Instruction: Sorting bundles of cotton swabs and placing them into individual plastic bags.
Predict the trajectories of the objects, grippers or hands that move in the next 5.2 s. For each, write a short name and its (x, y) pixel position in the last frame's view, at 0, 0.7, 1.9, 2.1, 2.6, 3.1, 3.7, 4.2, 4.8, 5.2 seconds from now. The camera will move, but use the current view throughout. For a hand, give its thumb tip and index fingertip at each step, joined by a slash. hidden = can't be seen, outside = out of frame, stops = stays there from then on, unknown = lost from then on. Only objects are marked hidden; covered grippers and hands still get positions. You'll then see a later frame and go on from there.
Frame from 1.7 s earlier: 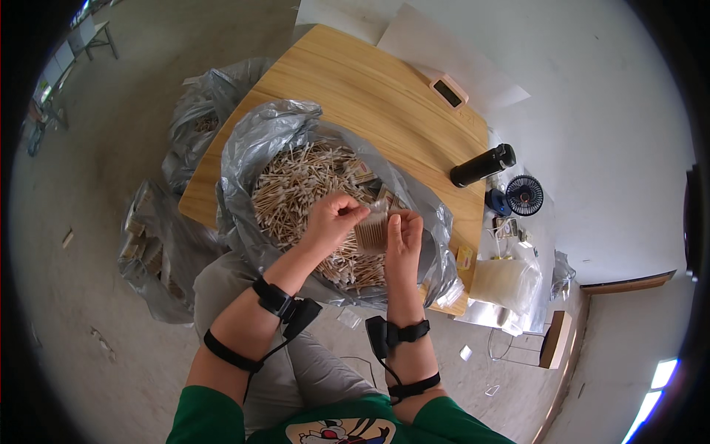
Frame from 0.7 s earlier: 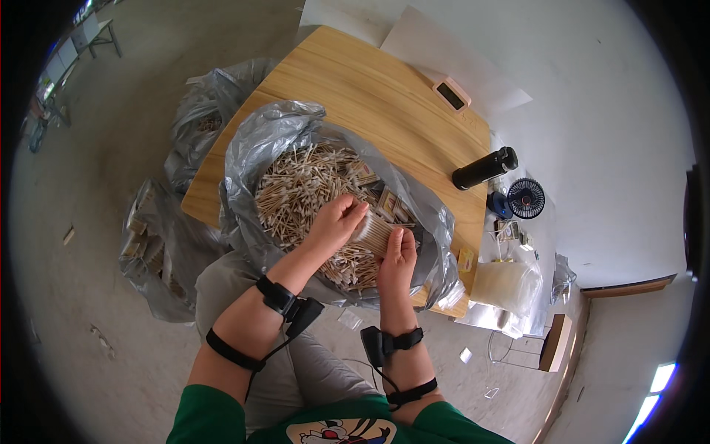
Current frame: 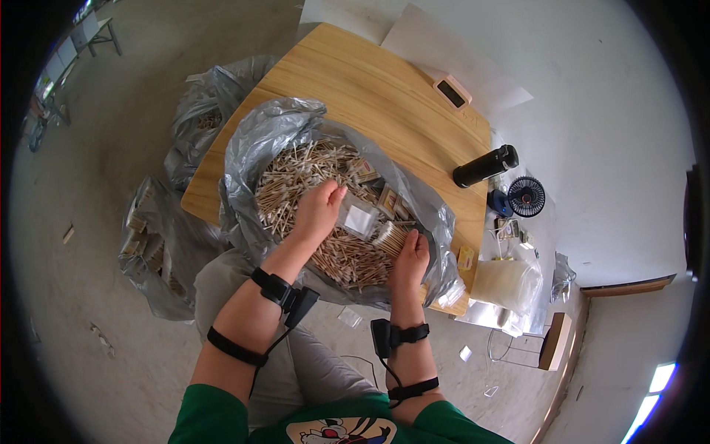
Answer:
small clear plastic bag: (356, 215) (316, 184) (388, 246) (392, 271) (413, 293) (450, 279) (457, 282) hidden hidden hidden
small yellow and white label card: (357, 220) (335, 213) (468, 256) stops
bundle of cotton swabs: hidden hidden hidden hidden hidden hidden hidden (397, 201) (410, 210) (408, 235)
small clear plastic bag: hidden hidden hidden hidden hidden hidden hidden (397, 201) (410, 210) (408, 235)
left hand: (345, 189)/(333, 197) (308, 162)/(300, 167) (370, 214)/(369, 219) (395, 250)/(392, 253) (418, 273)/(416, 278) (412, 262)/(409, 263) (383, 266)/(392, 246) (365, 254)/(370, 228) (380, 252)/(375, 233) (397, 239)/(390, 251)
right hand: (416, 230)/(406, 238) (339, 226)/(346, 209) (460, 259)/(465, 256) (425, 282)/(437, 268) (428, 295)/(437, 278) (453, 290)/(454, 288) (403, 266)/(408, 248) (399, 210)/(403, 199) (400, 213)/(409, 205) (416, 232)/(414, 229)

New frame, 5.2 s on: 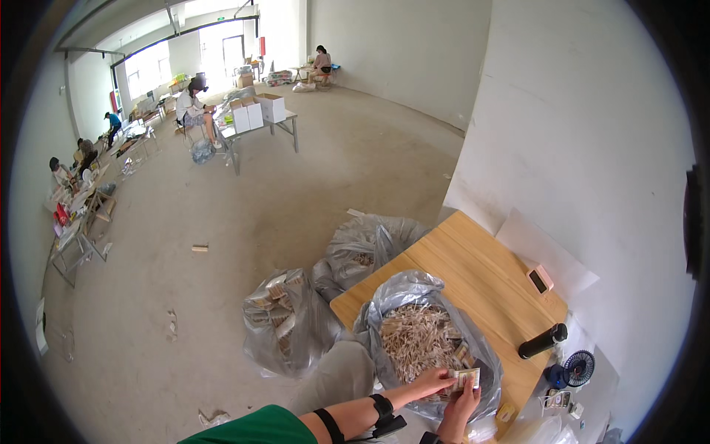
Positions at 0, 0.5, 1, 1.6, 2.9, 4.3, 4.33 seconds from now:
bundle of cotton swabs: (466, 379) (454, 388) (444, 390) (448, 391) (443, 386) (432, 382) (431, 382)
small clear plastic bag: (466, 379) (454, 388) (444, 390) (449, 389) (446, 382) (430, 380) (430, 380)
left hand: (457, 378)/(449, 386) (452, 385)/(446, 389) (446, 388)/(443, 388) (444, 390)/(439, 387) (450, 367)/(448, 372) (433, 360)/(420, 367) (432, 360)/(420, 367)
right hand: (473, 379)/(473, 377) (457, 387)/(461, 382) (448, 394)/(453, 385) (455, 392)/(459, 384) (462, 379)/(461, 380) (449, 379)/(444, 382) (448, 378)/(443, 382)

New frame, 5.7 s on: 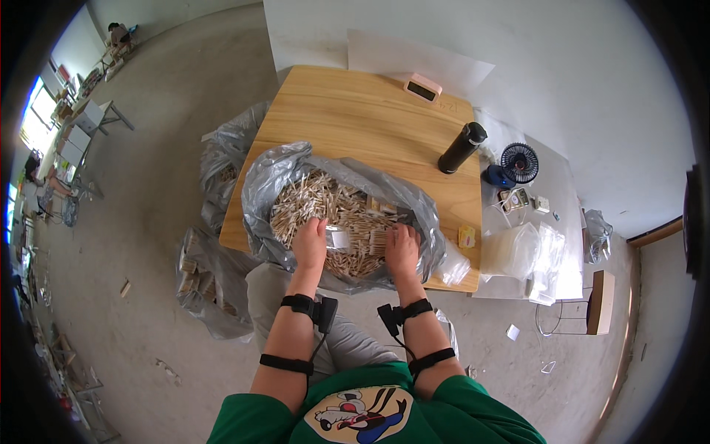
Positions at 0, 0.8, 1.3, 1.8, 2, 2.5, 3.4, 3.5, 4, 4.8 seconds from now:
small clear plastic bag: (338, 238) (341, 227) (368, 241) (418, 264) (464, 258) (461, 264) stops
small yellow and white label card: (341, 239) (407, 242) (464, 236) stops
bundle of cotton swabs: hidden hidden hidden (380, 206) (380, 206) (380, 206) (372, 207) (373, 207) (359, 220) (378, 252)
small clear plastic bag: hidden hidden hidden (380, 206) (380, 206) (380, 206) (372, 207) (373, 207) (359, 219) (378, 247)
left hand: (325, 219)/(316, 230) (317, 212)/(315, 223) (334, 222)/(339, 229) (389, 239)/(393, 250) (385, 240)/(390, 252) (361, 236)/(367, 244) (377, 208)/(367, 200) (379, 206)/(370, 199) (355, 222)/(354, 223) (376, 240)/(369, 248)
right hand: (392, 230)/(399, 228) (414, 246)/(414, 241) (467, 237)/(467, 236) (427, 261)/(433, 252) (439, 270)/(446, 263) (453, 261)/(465, 252) (426, 266)/(439, 243) unknown

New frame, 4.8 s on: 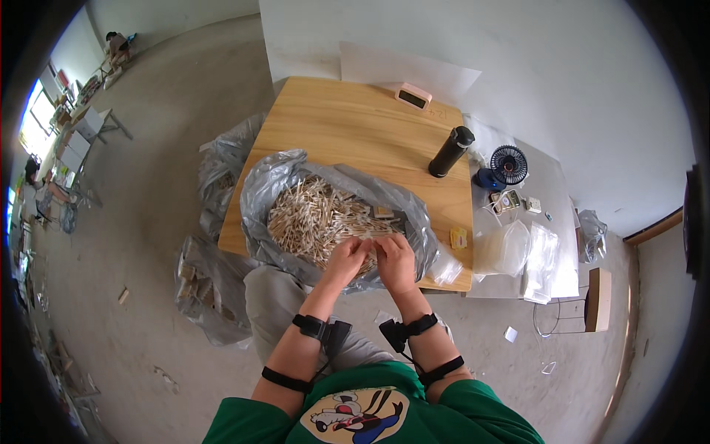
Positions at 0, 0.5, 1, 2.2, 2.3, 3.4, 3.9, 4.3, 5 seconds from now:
bundle of cotton swabs: (369, 252) (368, 257) (371, 257) (355, 233) (360, 234) (354, 249) (352, 242) (370, 243) (352, 242)
small clear plastic bag: (369, 246) (364, 244) (369, 247) (355, 232) (360, 233) (354, 244) (352, 239) (370, 240) (349, 241)
small yellow and white label card: hidden hidden hidden hidden hidden (354, 248) (351, 240) (369, 243) (352, 242)
left hand: (368, 241)/(362, 249) (367, 244)/(365, 251) (370, 252)/(365, 252) (359, 237)/(354, 231) (360, 238)/(354, 230) (340, 219)/(346, 222) (341, 224)/(340, 227) (359, 226)/(353, 237) (334, 228)/(328, 236)
right hand: (380, 246)/(380, 240) (375, 253)/(375, 245) (384, 250)/(385, 241) (384, 236)/(385, 229) (370, 233)/(367, 227) (364, 220)/(365, 225) (368, 225)/(362, 229) (383, 227)/(381, 237) (369, 223)/(370, 232)

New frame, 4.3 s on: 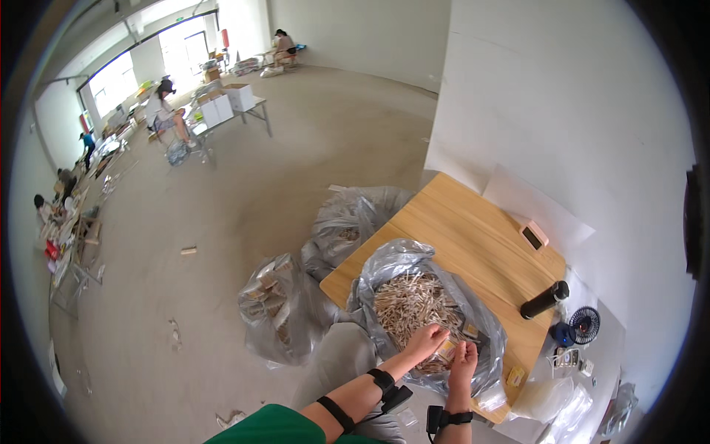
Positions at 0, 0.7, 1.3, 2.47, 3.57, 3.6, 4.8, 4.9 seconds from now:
bundle of cotton swabs: (448, 350) (433, 343) (450, 337) (461, 342) hidden hidden hidden hidden
small clear plastic bag: (448, 347) (431, 340) (415, 323) (440, 357) (498, 388) (498, 388) (498, 388) hidden
small yellow and white label card: (448, 350) (433, 343) (417, 329) (515, 377) stops
bundle of cotton swabs: (470, 331) (470, 331) (470, 331) (470, 331) (470, 331) (470, 331) (459, 342) (455, 352)
small clear plastic bag: (470, 331) (470, 331) (470, 331) (470, 331) (470, 331) (470, 331) (459, 341) (454, 352)
left hand: (448, 333)/(437, 339) (427, 324)/(417, 328) (415, 309)/(405, 311) (430, 334)/(426, 339) (448, 363)/(459, 347) (445, 361)/(457, 345) (444, 340)/(441, 337) (446, 344)/(440, 343)
right hand: (465, 342)/(459, 349) (456, 334)/(451, 341) (454, 331)/(459, 329) (518, 376)/(525, 371) (510, 385)/(518, 380) (512, 383)/(520, 377) (467, 345)/(475, 337) (461, 352)/(470, 344)

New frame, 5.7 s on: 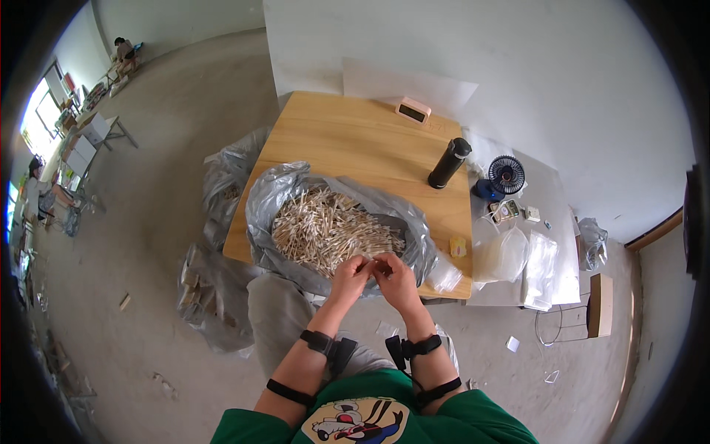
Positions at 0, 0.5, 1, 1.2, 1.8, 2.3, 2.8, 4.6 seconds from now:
bundle of cotton swabs: (374, 270) (377, 268) (378, 263) (379, 246) (372, 256) (368, 247) (360, 246) (365, 256)
small clear plastic bag: (374, 266) (377, 263) (375, 257) (380, 247) (371, 252) (368, 244) (358, 239) (360, 255)
left hand: (372, 263)/(371, 270) (374, 266)/(368, 267) (378, 269)/(368, 267) (363, 251)/(352, 253) (366, 247)/(364, 245) (359, 231)/(362, 234) (343, 228)/(347, 233) (348, 243)/(345, 254)
right hand: (376, 271)/(377, 260) (386, 264)/(389, 255) (391, 257)/(388, 252) (393, 257)/(393, 247) (381, 244)/(379, 244) (382, 230)/(381, 234) (365, 252)/(364, 249) (378, 240)/(372, 243)

